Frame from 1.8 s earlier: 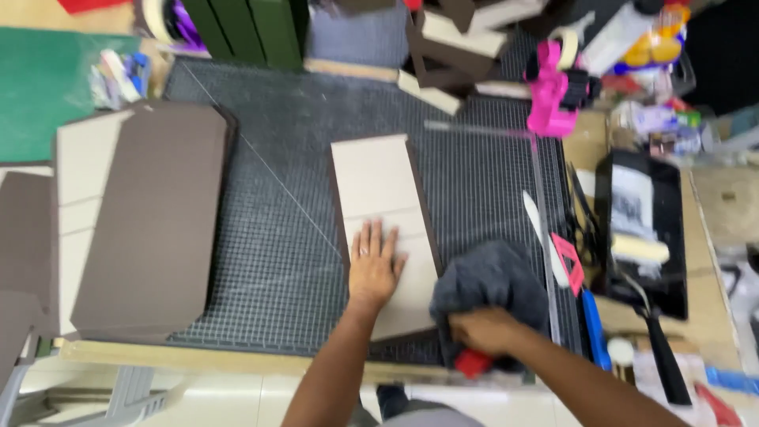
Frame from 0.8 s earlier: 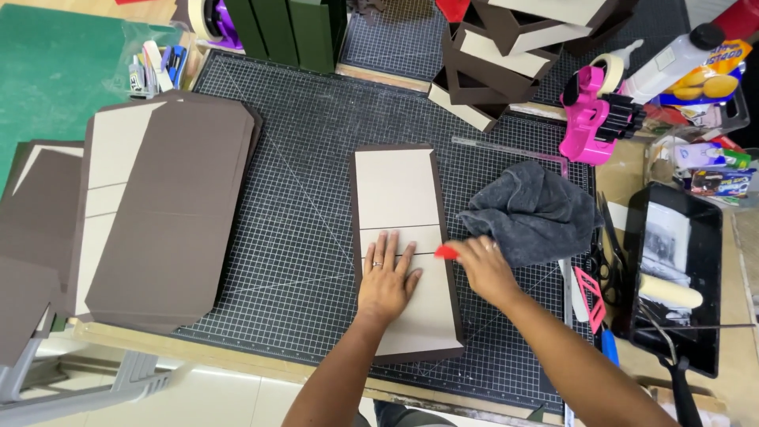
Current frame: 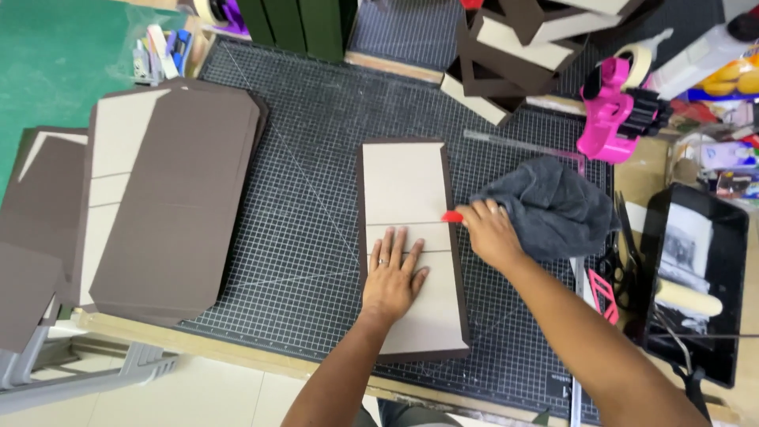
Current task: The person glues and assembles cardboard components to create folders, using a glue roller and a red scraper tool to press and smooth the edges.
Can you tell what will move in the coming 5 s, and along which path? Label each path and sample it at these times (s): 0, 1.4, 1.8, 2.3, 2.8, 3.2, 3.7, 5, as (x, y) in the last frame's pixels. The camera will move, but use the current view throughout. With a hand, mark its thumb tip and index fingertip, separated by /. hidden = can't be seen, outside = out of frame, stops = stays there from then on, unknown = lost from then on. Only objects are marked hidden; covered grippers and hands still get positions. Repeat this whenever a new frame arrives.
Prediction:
brown and cream cardboard folder cover: (412, 247) (411, 245) (410, 252) (411, 253) (404, 252) (380, 205) (461, 316) (483, 318)
red plastic scraper: (454, 217) (451, 229) (460, 334) (463, 353) (523, 291) (533, 305) (558, 346) (558, 346)
left hand: (430, 270)/(422, 241) (428, 270)/(422, 240) (427, 271)/(421, 241) (382, 257)/(357, 226) (369, 219)/(350, 217) (372, 183)/(362, 155) (485, 321)/(481, 317) (512, 306)/(501, 283)
right hand: (464, 219)/(456, 211) (461, 237)/(456, 223) (496, 335)/(457, 330) (475, 362)/(466, 353) (519, 305)/(537, 284) (541, 302)/(564, 280) (528, 372)/(525, 358) (521, 411)/(551, 383)

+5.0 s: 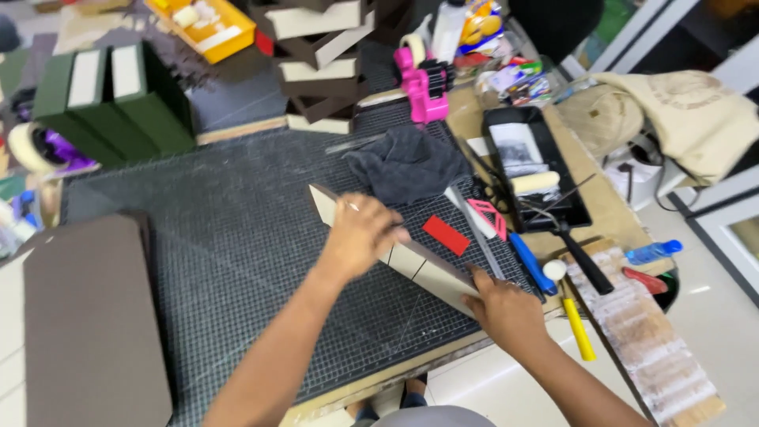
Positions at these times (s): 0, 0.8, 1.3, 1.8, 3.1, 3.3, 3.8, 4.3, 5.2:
brown and cream cardboard folder cover: (403, 255) (415, 264) (419, 264) (423, 263) (424, 266) (421, 264) (430, 265) (435, 255) (438, 267)
glue roller with black handle: (535, 183) (520, 166) (478, 221) (451, 265) (523, 299) (451, 259) (384, 220) (509, 263) (438, 223)
left hand: (408, 230)/(396, 221) (423, 254)/(411, 245) (426, 233)/(413, 241) (424, 260)/(420, 243) (426, 262)/(421, 248) (417, 257)/(428, 221) (343, 198)/(354, 165) (362, 208)/(365, 198) (362, 204)/(371, 196)
right hand: (468, 303)/(475, 271) (543, 226)/(545, 205) (618, 324)/(603, 281) (588, 345)/(562, 307) (691, 395)/(652, 343) (590, 334)/(560, 299) (500, 280)/(477, 252) (654, 360)/(631, 309) (564, 309)/(543, 269)

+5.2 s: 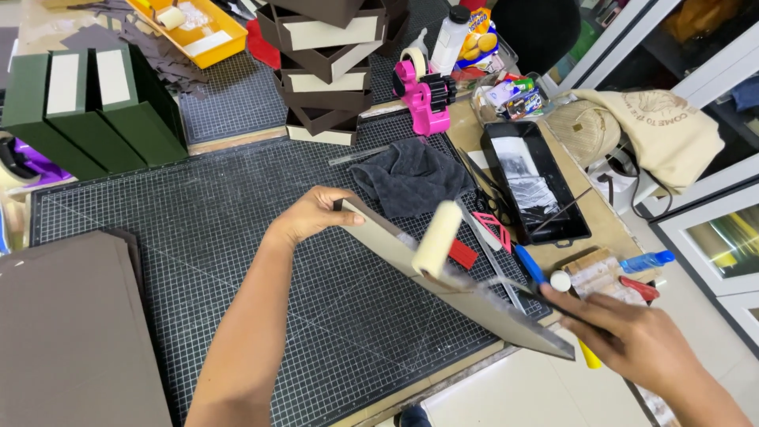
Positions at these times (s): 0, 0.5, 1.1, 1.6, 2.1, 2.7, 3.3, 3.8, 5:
brown and cream cardboard folder cover: (441, 285) (434, 271) (456, 288) (442, 273) (437, 273) (438, 276) (434, 272) (427, 275) (392, 268)
glue roller with black handle: (438, 238) (452, 282) (439, 273) (421, 244) (385, 225) (380, 195) (505, 286) (509, 296) (514, 180)
left hand: (363, 221)/(371, 212) (363, 220)/(370, 211) (367, 222)/(375, 209) (364, 220)/(370, 206) (366, 223)/(369, 207) (361, 222)/(367, 208) (347, 226)/(350, 214) (335, 230)/(340, 216) (289, 240)/(283, 223)
right hand: (568, 326)/(546, 286) (590, 371)/(564, 325) (574, 359)/(552, 314) (558, 326)/(532, 285) (522, 298)/(497, 261) (518, 287)/(502, 251) (650, 371)/(622, 320) (653, 383)/(626, 341) (510, 311)/(500, 261)

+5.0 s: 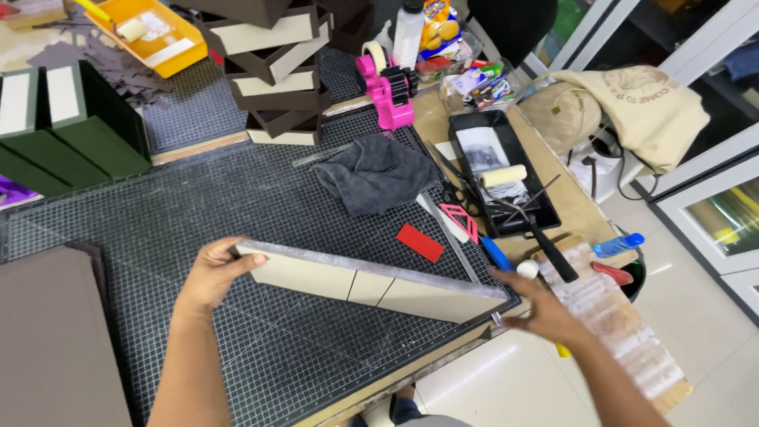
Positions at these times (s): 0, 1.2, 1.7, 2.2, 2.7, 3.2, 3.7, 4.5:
brown and cream cardboard folder cover: (374, 285) (238, 331) (266, 295) (297, 304) (263, 338) (249, 352) (261, 369) (263, 343)
dark gray cloth: (376, 173) (376, 173) (376, 173) (376, 173) (365, 186) (353, 239) (331, 253) (357, 190)
left hand: (266, 262)/(259, 245) outside (149, 406)/(69, 406) (194, 389)/(119, 385) (152, 426)/(90, 422) outside outside outside
right hand: (499, 323)/(487, 271) (325, 243)/(349, 196) (347, 195)/(348, 187) (376, 209)/(378, 212) (383, 210)/(389, 194) (377, 262)/(379, 260) (303, 189)/(311, 185) (333, 236)/(332, 192)

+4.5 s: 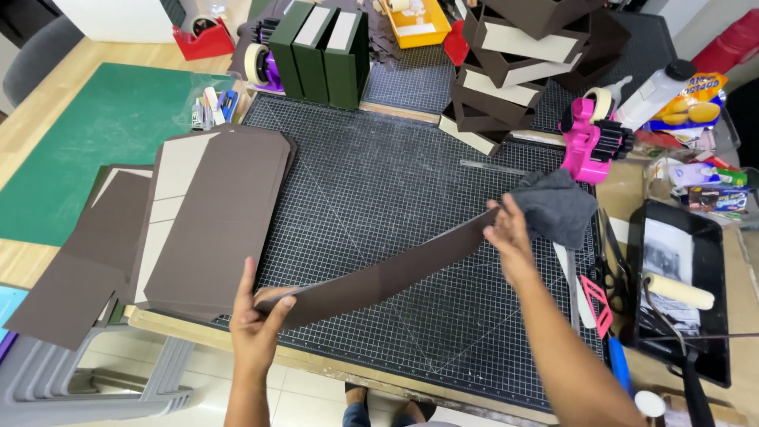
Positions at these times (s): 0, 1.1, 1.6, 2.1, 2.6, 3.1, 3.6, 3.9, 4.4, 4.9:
brown and cream cardboard folder cover: (389, 276) (419, 269) (422, 276) (416, 273) (415, 273) (417, 275) (417, 281) stops
dark gray cloth: (554, 206) (554, 206) (554, 206) (554, 206) (536, 199) stops
red plastic scraper: (556, 284) (556, 284) (556, 284) (556, 284) (556, 284) (534, 266) (533, 284) (577, 279) (531, 274) (521, 264)
left hand: (288, 300)/(247, 260) (325, 292)/(289, 251) (470, 269)/(475, 215) (465, 268)/(468, 227) (466, 269)/(468, 228) (470, 270)/(472, 232) (476, 280)/(480, 242) (473, 279)/(477, 242) (476, 284)/(482, 244) (486, 283)/(490, 239)
right hand: (485, 231)/(505, 195) (520, 227)/(539, 220) (512, 237)/(531, 220) (573, 207)/(593, 223) (534, 225)/(541, 228) (529, 274)/(551, 264) (527, 295)/(539, 290) (571, 279)/(577, 277) (496, 288)/(509, 255) (510, 276)/(522, 248)

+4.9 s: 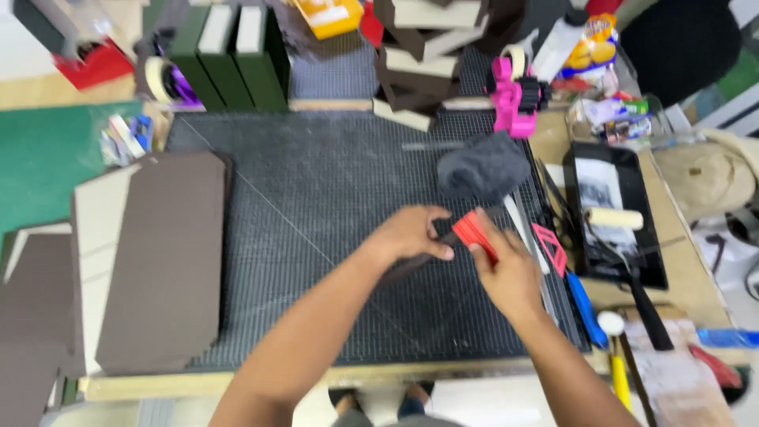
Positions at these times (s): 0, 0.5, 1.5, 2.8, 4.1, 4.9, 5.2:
brown and cream cardboard folder cover: (391, 273) (404, 276) (395, 277) (372, 282) (384, 285) (351, 302) (351, 300)
red plastic scraper: (474, 235) (426, 261) (359, 298) (520, 311) hidden (489, 339) (489, 339)
left hand: (453, 257)/(447, 215) (406, 296)/(410, 246) (344, 317)/(359, 252) (280, 335)/(289, 322) (320, 294)/(303, 280) (446, 283)/(439, 285) (444, 286)/(439, 287)
right hand: (473, 246)/(478, 217) (432, 278)/(437, 258) (377, 308)/(387, 265) (518, 315)/(542, 294) (481, 256)/(500, 240) (471, 286)/(466, 273) (473, 280)/(469, 277)

